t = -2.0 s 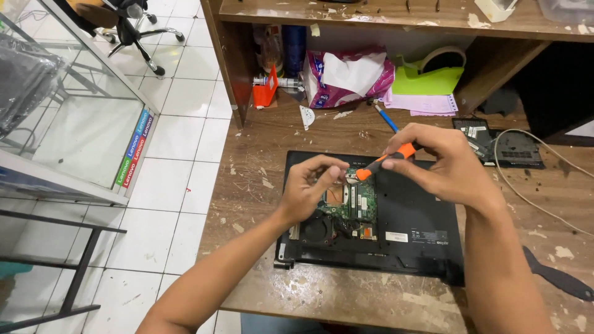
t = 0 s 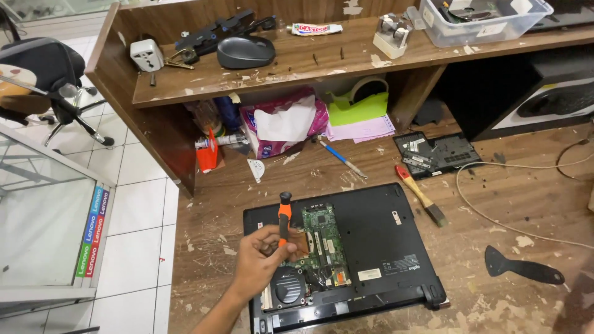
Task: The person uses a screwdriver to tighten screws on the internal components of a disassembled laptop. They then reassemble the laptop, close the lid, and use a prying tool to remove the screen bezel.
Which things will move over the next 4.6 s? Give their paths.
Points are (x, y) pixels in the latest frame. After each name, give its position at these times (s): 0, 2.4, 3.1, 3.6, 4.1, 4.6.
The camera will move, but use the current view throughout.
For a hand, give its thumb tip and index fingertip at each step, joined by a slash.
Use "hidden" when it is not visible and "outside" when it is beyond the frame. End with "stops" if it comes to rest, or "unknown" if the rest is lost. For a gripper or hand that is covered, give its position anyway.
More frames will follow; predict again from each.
orange and black screwdriver: (284, 221) (290, 217) (301, 245) (346, 203) (355, 211) (302, 238)
left hand: (296, 245)/(298, 234) (302, 242)/(303, 229) (314, 268)/(303, 230) (277, 231)/(281, 212) (281, 232)/(286, 221) (299, 259)/(300, 236)

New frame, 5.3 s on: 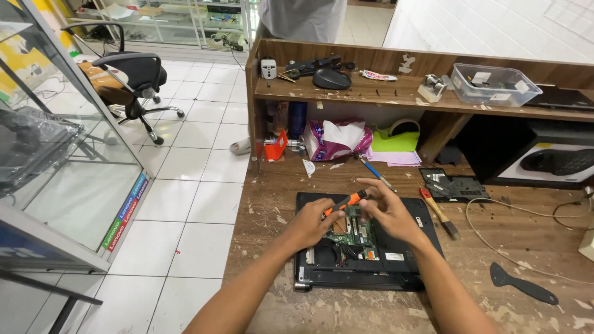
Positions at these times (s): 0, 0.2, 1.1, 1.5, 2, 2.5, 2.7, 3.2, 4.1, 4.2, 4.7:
orange and black screwdriver: (344, 202) (338, 195) (319, 186) (286, 200) (284, 227) (266, 217) (276, 219) (279, 211) (188, 256) (184, 257) (140, 282)
black laptop with exposed motherboard: (364, 243) (364, 243) (364, 243) (366, 242) (366, 241) (365, 241) (377, 245) (497, 244) (563, 248) (565, 249) (553, 241)
left hand: (343, 212)/(333, 220) (335, 203)/(325, 214) (320, 198)/(315, 210) (299, 210)/(298, 222) (309, 245)/(295, 236) (293, 233)/(276, 238) (305, 232)/(289, 239) (298, 227)/(298, 230) (211, 265)/(212, 266) (207, 268)/(208, 268) (169, 285)/(171, 286)
right hand: (361, 203)/(358, 181) (373, 207)/(369, 187) (387, 212)/(385, 206) (391, 215)/(391, 206) (421, 258)/(429, 246) (426, 251)/(422, 254) (443, 272)/(444, 253) (570, 323)/(564, 297) (585, 291)/(588, 299) (585, 290)/(589, 302) outside/(592, 278)

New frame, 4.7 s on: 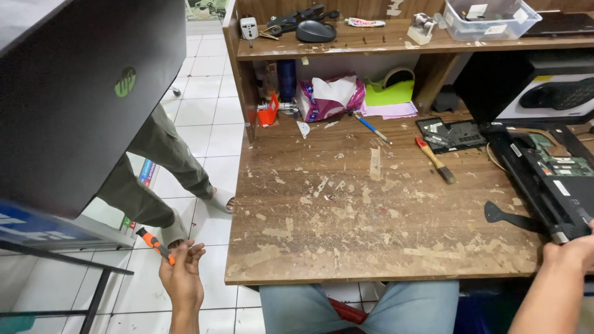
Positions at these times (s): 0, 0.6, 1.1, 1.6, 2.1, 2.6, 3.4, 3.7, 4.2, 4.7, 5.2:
orange and black screwdriver: (157, 246) (25, 272) (48, 261) (84, 239) (145, 213) (206, 227) (224, 244) (225, 248) (237, 222) (253, 152) (255, 161)
HP laptop with green-lettered keyboard: (93, 102) (122, 142) (180, 146) (236, 166) (323, 165) (344, 167) (346, 170) (344, 173) stops
left hand: (183, 247)/(185, 248) (32, 274)/(67, 265) (70, 241)/(75, 238) (60, 265)/(103, 244) (168, 201)/(180, 209) (247, 228)/(225, 238) (268, 253)/(245, 258) (266, 257)/(243, 266) (263, 231)/(246, 245) (257, 165)/(251, 175) (259, 157)/(252, 155)
right hand: outside/(589, 208) (409, 199)/(421, 168) (163, 228)/(180, 214) (260, 238)/(265, 226) (389, 211)/(383, 185) (404, 174)/(405, 169) (396, 169)/(394, 159) (394, 174)/(393, 164) (394, 175)/(392, 158) (414, 141)/(412, 138) (421, 122)/(424, 120)

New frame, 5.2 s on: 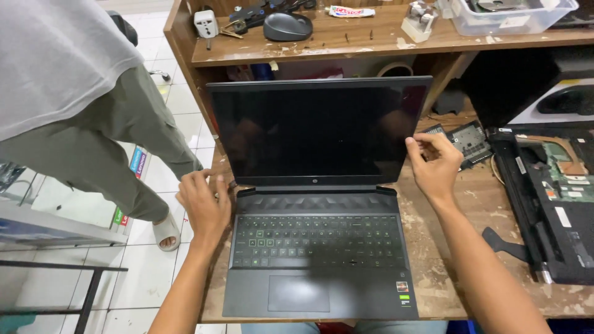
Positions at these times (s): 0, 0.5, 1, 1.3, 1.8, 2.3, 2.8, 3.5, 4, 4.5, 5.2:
orange and black screwdriver: (222, 178) (224, 191) stops
HP laptop with green-lettered keyboard: (316, 197) (314, 199) (315, 197) (315, 195) (312, 188) (317, 181) (320, 179) (325, 173) stops
black plastic prying tool: (505, 246) (505, 246) (505, 246) (505, 246) (489, 242) (499, 261) (460, 250) (450, 247) (535, 176) (532, 156) (536, 155)
left hand: (222, 178)/(213, 176) (376, 187)/(381, 174) (401, 176)/(404, 160) (377, 168)/(379, 153) (311, 103)/(301, 73) (332, 129)/(331, 107) (338, 146)/(334, 133) (428, 131)/(420, 117) (423, 125)/(417, 124) (422, 120)/(427, 120) (428, 118)/(430, 121)
right hand: (409, 137)/(413, 136) (412, 135)/(410, 137) (405, 153)/(408, 141) (411, 143)/(421, 142) (483, 250)/(485, 227) (483, 265)/(492, 239) (452, 253)/(446, 241) (464, 241)/(445, 225) (481, 178)/(487, 170) (474, 145)/(487, 138) (469, 136)/(478, 134)

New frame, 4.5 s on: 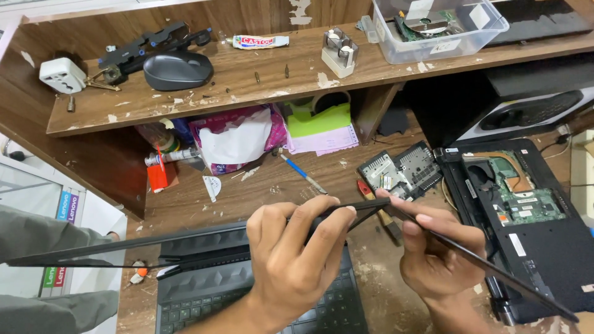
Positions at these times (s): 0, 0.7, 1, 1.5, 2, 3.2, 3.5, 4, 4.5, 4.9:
HP laptop with green-lettered keyboard: (246, 264) (248, 263) (248, 263) (246, 264) (242, 273) (239, 275) (239, 276) (239, 276) (268, 255) (262, 256)
black plastic prying tool: (478, 260) (483, 260) (494, 230) (436, 279) (246, 272) (110, 291) (122, 296) (157, 284) (163, 278) (158, 254)
left hand: (340, 216)/(348, 212) (347, 213)/(352, 213) (348, 209)/(353, 211) (319, 211)/(307, 188) (52, 289)/(40, 248) (70, 265)/(102, 223) (71, 264)/(103, 221) (86, 257)/(130, 224) (141, 242)/(183, 249) (126, 251)/(174, 239)
right hand: (411, 226)/(426, 217) (405, 212)/(414, 212) (405, 205)/(416, 206) (388, 241)/(403, 241) (225, 265)/(225, 263) (112, 263)/(110, 262) (121, 271)/(116, 270) (173, 268)/(162, 268) (193, 262)/(180, 266) (176, 257)/(179, 250)

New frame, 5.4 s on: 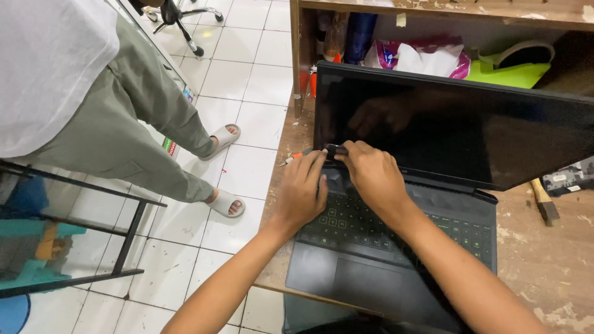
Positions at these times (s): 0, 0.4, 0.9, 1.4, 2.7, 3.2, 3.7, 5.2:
black plastic prying tool: (337, 150) (338, 158) (344, 159) (346, 161) (389, 170) (519, 263) stops
right hand: (340, 157)/(347, 154) (349, 158)/(347, 157) (358, 158)/(358, 158) (364, 160)/(360, 163) (389, 183)/(389, 181) (511, 264)/(528, 250) (345, 178)/(336, 159) (330, 162)/(338, 161)

